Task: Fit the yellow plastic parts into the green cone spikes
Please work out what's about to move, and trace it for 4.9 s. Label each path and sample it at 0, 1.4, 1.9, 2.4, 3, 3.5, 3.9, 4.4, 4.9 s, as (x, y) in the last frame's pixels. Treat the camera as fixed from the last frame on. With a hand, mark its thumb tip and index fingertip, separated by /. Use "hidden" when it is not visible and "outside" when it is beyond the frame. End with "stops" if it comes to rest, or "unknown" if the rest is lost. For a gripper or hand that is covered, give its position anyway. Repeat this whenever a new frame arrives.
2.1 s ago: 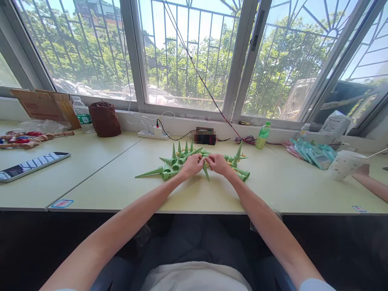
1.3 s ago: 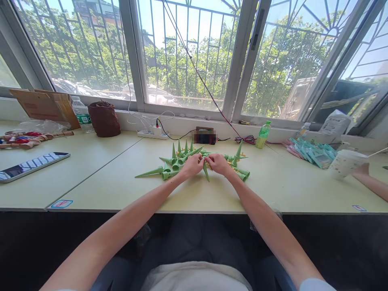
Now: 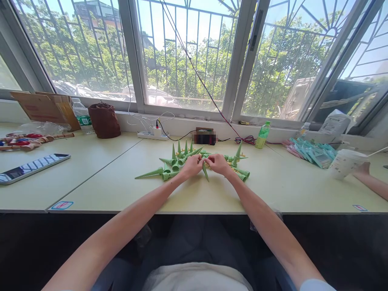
left hand: (203, 160)/(202, 164) (203, 158)/(201, 162) (204, 159)/(202, 163) (203, 159)/(201, 163) (204, 159)/(202, 163) (203, 163)/(200, 166) (202, 163)/(197, 166) (205, 157)/(201, 161) (212, 176)/(210, 179)
right hand: (205, 159)/(208, 165) (205, 158)/(209, 166) (206, 158)/(210, 167) (205, 160)/(209, 166) (206, 158)/(212, 167) (208, 155)/(213, 165) (208, 155)/(213, 164) (212, 157)/(212, 161) (212, 163)/(212, 163)

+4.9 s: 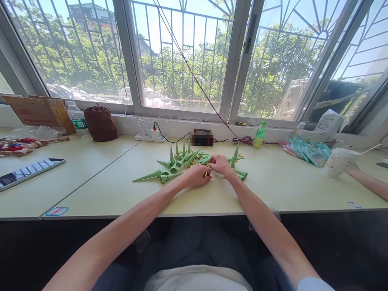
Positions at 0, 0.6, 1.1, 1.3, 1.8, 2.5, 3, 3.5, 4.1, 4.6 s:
left hand: (211, 177)/(208, 180) (206, 171)/(205, 174) (205, 169)/(204, 167) (205, 167)/(204, 168) (201, 160)/(197, 167) (184, 173)/(187, 174) (208, 170)/(211, 169) (210, 162)/(213, 161) (209, 155)/(212, 157) (207, 159)/(208, 162)
right hand: (211, 164)/(210, 164) (209, 169)/(209, 167) (206, 166)/(207, 165) (204, 165)/(206, 164) (219, 149)/(218, 151) (219, 159)/(218, 159) (216, 158)/(214, 159) (219, 159)/(217, 160) (220, 159)/(216, 159) (220, 148)/(218, 153)

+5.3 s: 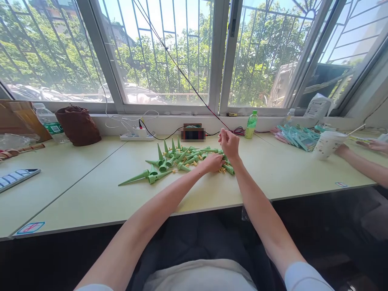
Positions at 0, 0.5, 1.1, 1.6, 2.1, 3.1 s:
left hand: (224, 161)/(221, 163) (223, 164)/(218, 169) (226, 162)/(223, 166) (222, 163)/(220, 169) (231, 163)/(228, 170) (223, 163)/(218, 169)
right hand: (223, 129)/(219, 138) (232, 126)/(226, 135) (228, 127)/(224, 137) (236, 125)/(231, 134) (237, 127)/(236, 132) (212, 138)/(215, 148)

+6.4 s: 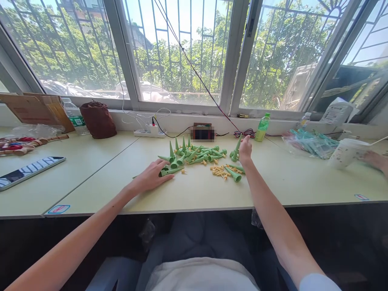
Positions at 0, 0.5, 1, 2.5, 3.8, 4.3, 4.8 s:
left hand: (174, 175)/(172, 166) (177, 176)/(175, 171) (197, 171)/(194, 177) (175, 165)/(178, 168) (175, 169)/(178, 170) (178, 174)/(180, 169) (179, 175)/(180, 168)

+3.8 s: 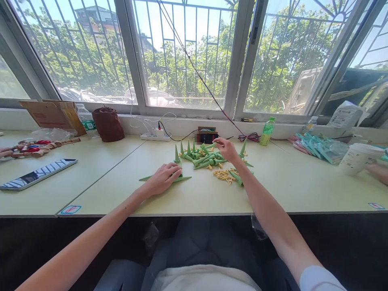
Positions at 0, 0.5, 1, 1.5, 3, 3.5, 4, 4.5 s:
green cone spike: (204, 164) (204, 164) (204, 164) (204, 164) (200, 167) (196, 168) (188, 161) (187, 162)
left hand: (181, 172)/(184, 173) (183, 177)/(186, 172) (184, 178)/(185, 171) stops
right hand: (216, 144)/(213, 143) (225, 144)/(222, 142) (207, 155)/(205, 154) (201, 159)/(198, 160) (198, 167)/(199, 165) (193, 170)/(190, 170) (188, 167)/(190, 171) (192, 167)/(191, 168)

